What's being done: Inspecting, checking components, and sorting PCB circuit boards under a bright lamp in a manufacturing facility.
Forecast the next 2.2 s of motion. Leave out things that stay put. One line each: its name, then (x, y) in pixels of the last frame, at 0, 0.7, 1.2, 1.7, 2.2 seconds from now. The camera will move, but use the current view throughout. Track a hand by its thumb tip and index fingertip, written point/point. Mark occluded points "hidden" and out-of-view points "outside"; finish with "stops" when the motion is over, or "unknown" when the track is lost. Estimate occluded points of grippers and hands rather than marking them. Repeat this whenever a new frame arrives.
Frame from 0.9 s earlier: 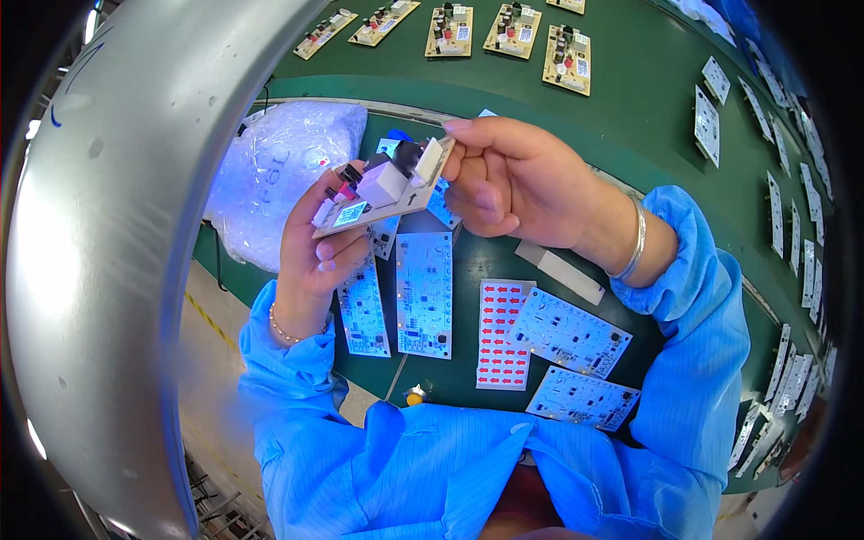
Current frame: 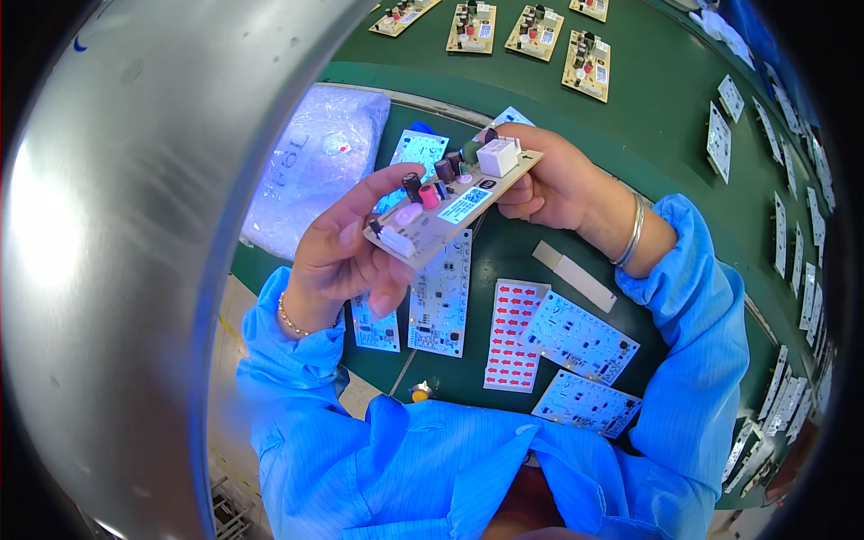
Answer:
beige circuit board with capacitors and relay: (452, 202) (555, 72) (647, 68) (615, 97) (615, 97)
white rectangular circuit board: (718, 142) (718, 142) (718, 142) (718, 142) (717, 120)
left hand: (339, 222)/(417, 171) (348, 199)/(397, 160) (344, 195)/(401, 173) (352, 195)/(405, 180) (348, 200)/(399, 183)
right hand: (492, 128)/(485, 154) (630, 89)/(619, 92) (699, 65)/(682, 71) (644, 38)/(651, 38) (696, 148)/(721, 131)

